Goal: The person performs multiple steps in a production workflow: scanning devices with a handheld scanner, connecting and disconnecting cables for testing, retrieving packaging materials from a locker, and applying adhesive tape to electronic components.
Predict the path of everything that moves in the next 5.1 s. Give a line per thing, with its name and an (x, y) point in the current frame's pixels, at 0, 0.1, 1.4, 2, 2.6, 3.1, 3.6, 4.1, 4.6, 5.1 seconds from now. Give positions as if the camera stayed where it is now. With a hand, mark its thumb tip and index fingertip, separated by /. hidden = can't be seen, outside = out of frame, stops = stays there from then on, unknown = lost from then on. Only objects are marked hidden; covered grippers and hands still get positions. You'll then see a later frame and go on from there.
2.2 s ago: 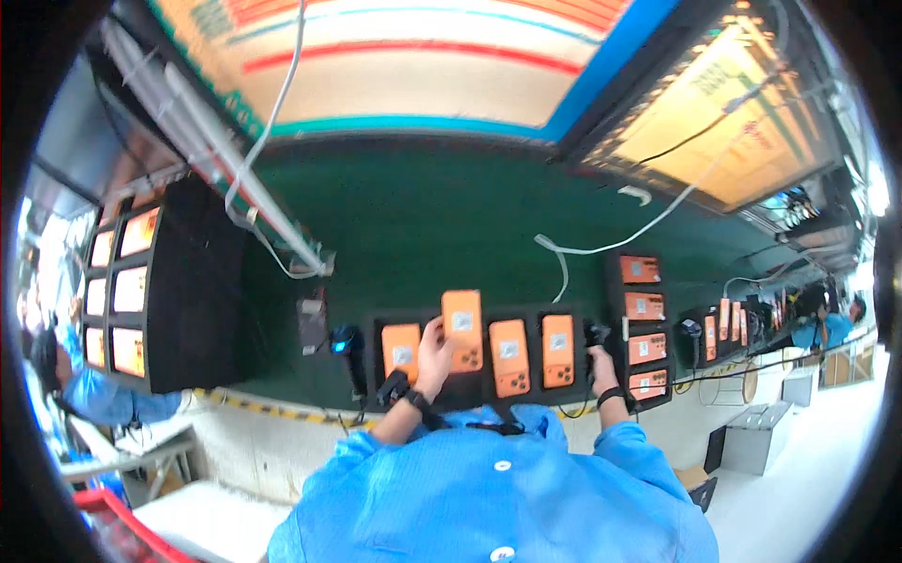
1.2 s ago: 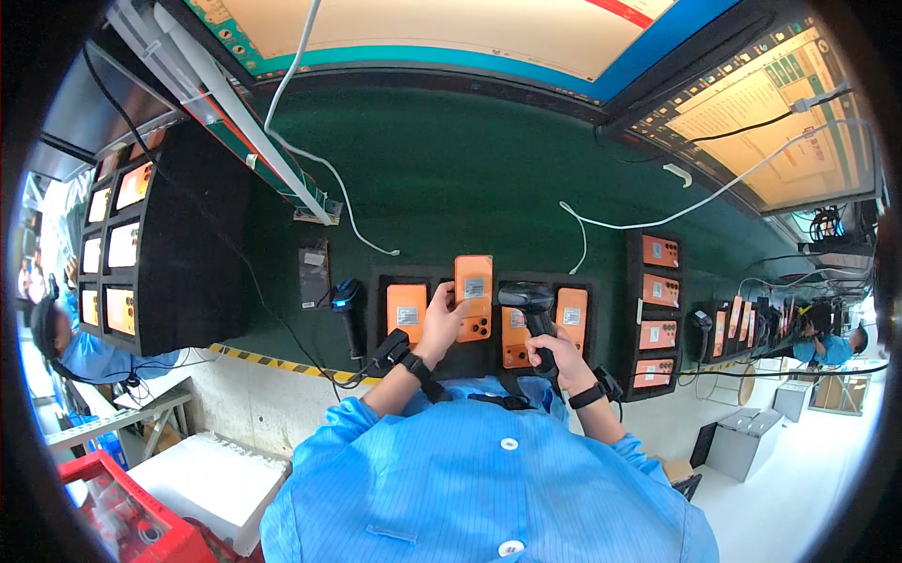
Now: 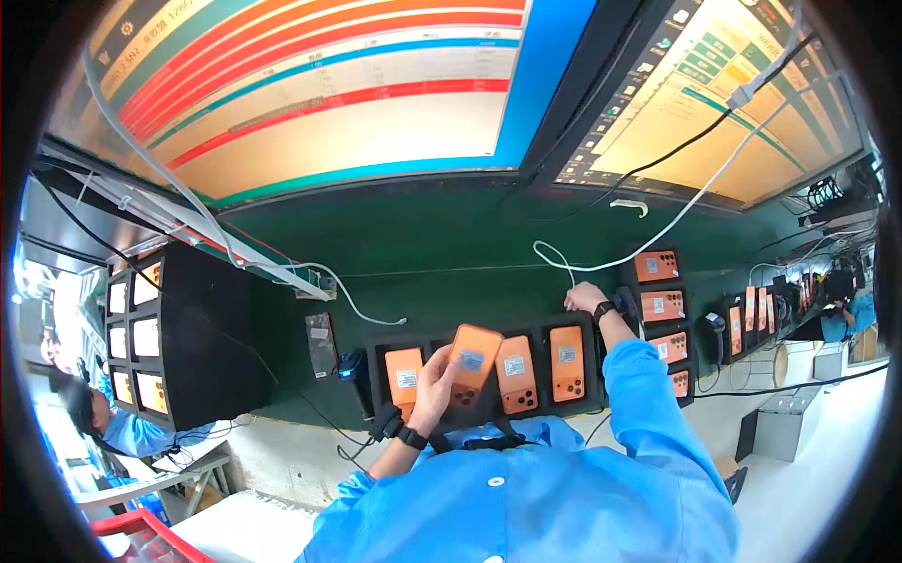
orange smartphone: (472, 363) (470, 363) (453, 347) (451, 345) (451, 345) (451, 345) (451, 345) (451, 345) hidden hidden
white charging cable: (599, 267) (590, 263) (512, 204) (512, 204) (512, 204) (512, 204) (512, 204) (512, 204) hidden hidden
white USB cable: (197, 204) (197, 204) (197, 204) (346, 166) (320, 160) (441, 168) (467, 405) (510, 441) (531, 438) hidden
left hand: (458, 359)/(461, 348) (459, 357)/(462, 345) (453, 356)/(438, 338) (441, 387)/(432, 373) (432, 399)/(431, 390) (446, 402)/(446, 393) (489, 381)/(488, 376) (582, 452)/(578, 445) (685, 544)/(642, 562) (636, 487)/(632, 478)
right hand: (562, 292)/(564, 302) (566, 284)/(562, 295) (516, 322)/(519, 315) unknown

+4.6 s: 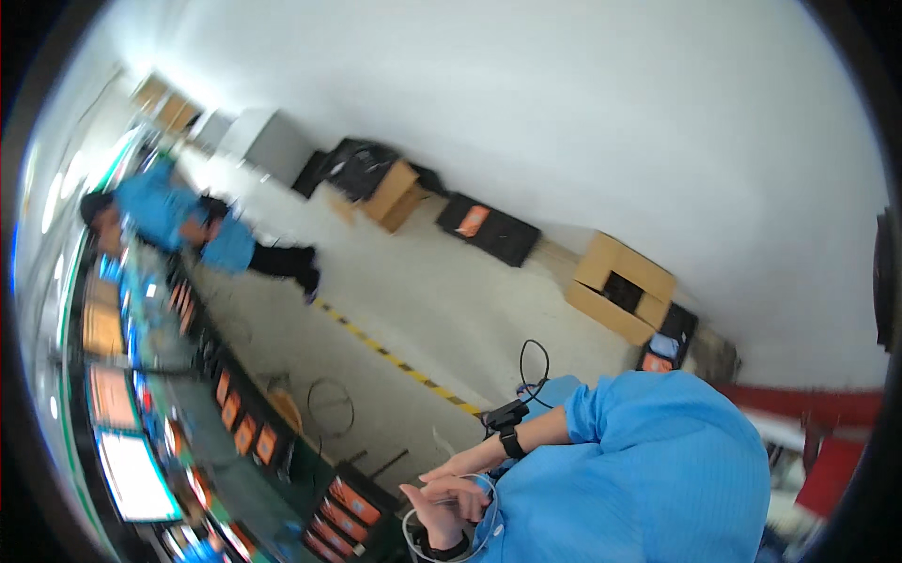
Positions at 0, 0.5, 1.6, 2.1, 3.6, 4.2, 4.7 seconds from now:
white USB cable: (490, 521) hidden (638, 325) (627, 325) hidden hidden hidden
left hand: (393, 488)/(460, 500) (434, 376)/(433, 375) (454, 403)/(453, 405) (463, 388)/(463, 391) (432, 421)/(435, 420) (406, 400)/(412, 404) (360, 331)/(368, 340)
right hand: (423, 477)/(422, 500) (572, 321)/(570, 328) (621, 350)/(619, 352) (620, 325)/(625, 323) (521, 349)/(525, 349) (496, 292)/(500, 293) (374, 175)/(378, 178)

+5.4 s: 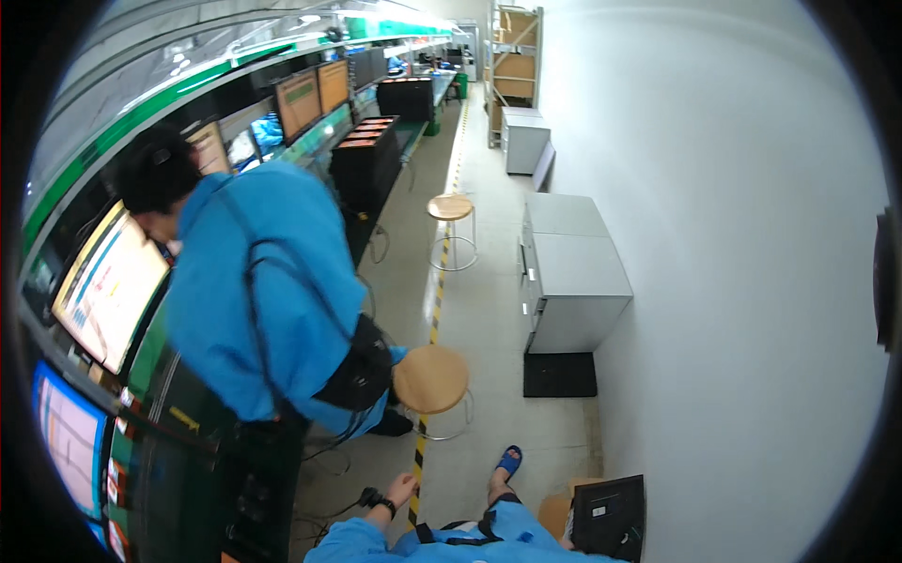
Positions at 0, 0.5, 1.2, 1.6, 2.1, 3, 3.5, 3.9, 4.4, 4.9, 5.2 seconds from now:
gray cabinet drawer: (524, 298) (524, 298) (524, 298) (524, 298) (530, 317) (500, 304) stops
left hand: (413, 482)/(414, 483) (431, 469)/(424, 475) (515, 314)/(514, 319) (518, 347)/(521, 351) (533, 335)/(532, 339) (520, 309)/(518, 308) (520, 323)/(517, 322) (515, 323)/(511, 323) (513, 323)/(513, 322) (512, 309)/(510, 310) (516, 307)/(516, 309)
right hand: (547, 536)/(549, 538) (551, 354)/(548, 356) (605, 374)/(610, 380) (558, 260)/(565, 249) stops

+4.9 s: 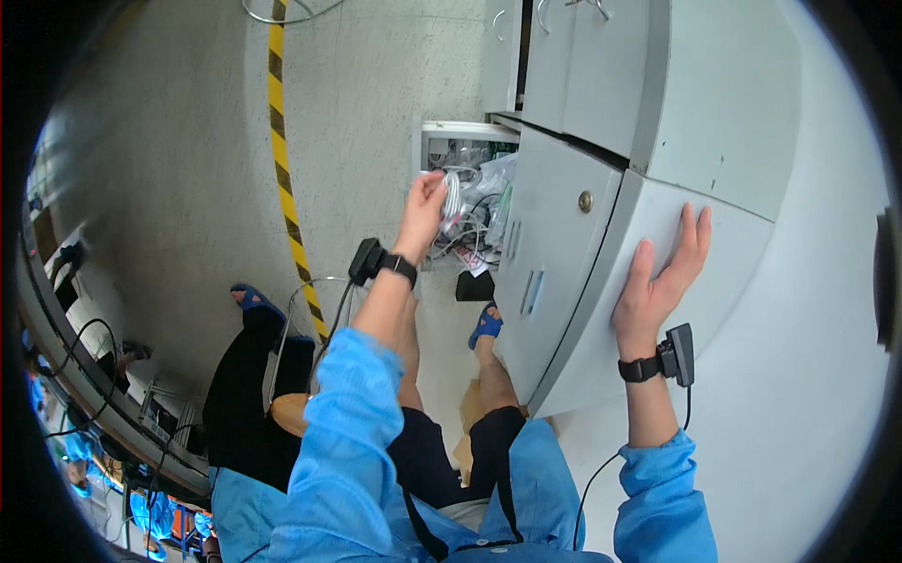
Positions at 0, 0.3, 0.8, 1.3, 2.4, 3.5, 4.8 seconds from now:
gray cabinet drawer: (416, 190) (416, 190) (419, 200) (491, 201) hidden hidden hidden
coiled white cable: (451, 194) (463, 187) (416, 228) (487, 229) (447, 481) (444, 511) outside
left hand: (446, 193)/(440, 180) (459, 179)/(457, 167) (403, 220)/(404, 215) (476, 223)/(480, 218) (450, 478)/(443, 473) (442, 514)/(441, 508) outside
right hand: (645, 244)/(689, 210) (643, 245)/(686, 212) (645, 244)/(690, 210) (643, 250)/(688, 215) (489, 381)/(492, 376) outside outside

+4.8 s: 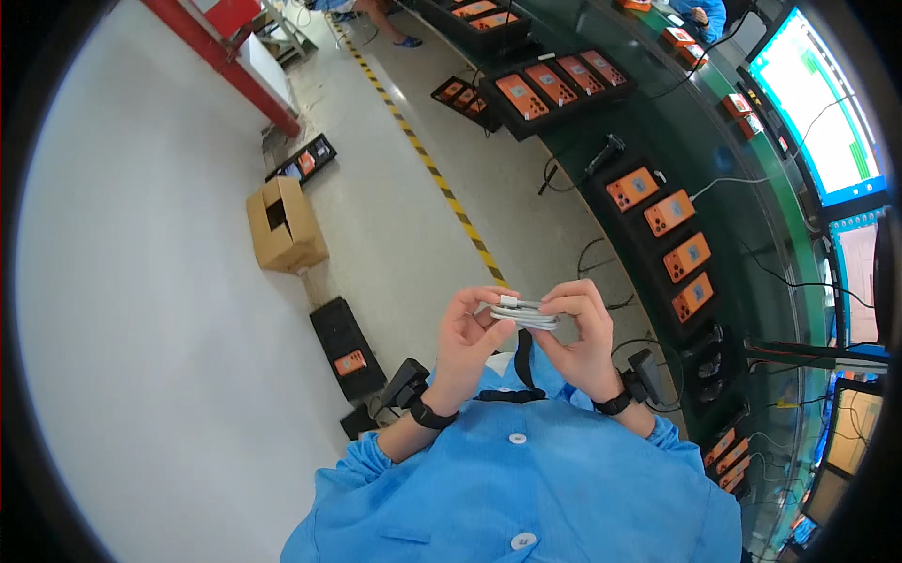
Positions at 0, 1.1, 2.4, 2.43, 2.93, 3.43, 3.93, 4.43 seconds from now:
coiled white cable: (521, 312) (521, 127) (517, 538) (511, 536) (537, 534) (534, 551) (542, 545) (552, 543)
left hand: (508, 330)/(495, 301) (501, 151)/(505, 134) (596, 429)/(592, 421) (597, 431)/(593, 423) (615, 491)/(611, 487) (630, 483)/(627, 477) (613, 518)/(613, 512) (604, 523)/(611, 517)
right hand: (536, 328)/(547, 306) (525, 136)/(536, 115) (527, 532)/(519, 529) (520, 530)/(513, 528) (544, 532)/(535, 531) (544, 547)/(536, 544) (541, 553)/(542, 549) (544, 549)/(547, 547)

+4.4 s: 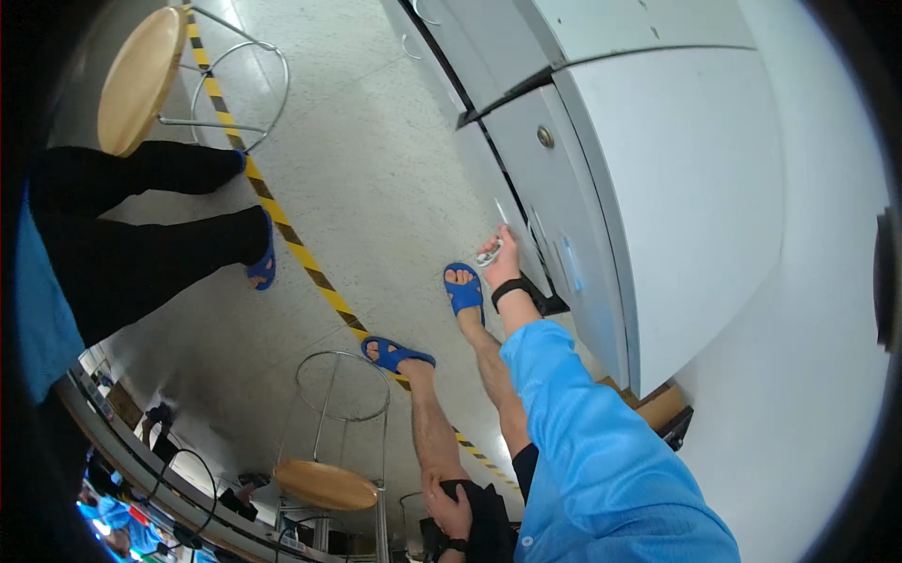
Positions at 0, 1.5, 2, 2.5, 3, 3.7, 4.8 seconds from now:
gray cabinet drawer: (499, 214) (429, 247) (429, 247) (429, 247) (436, 235) (505, 205) hidden
white cable bundle with wrapper: hidden hidden hidden (460, 222) (453, 294) (472, 391) outside
left hand: (457, 488)/(435, 478) (457, 470)/(456, 468) (457, 467)/(459, 468) (454, 456)/(457, 455) (460, 465)/(463, 459) (437, 476)/(437, 467) outside
right hand: (505, 224)/(498, 229) (449, 214)/(445, 196) (428, 186)/(441, 180) (443, 237)/(456, 222) (442, 307)/(436, 292) (462, 406)/(469, 392) outside

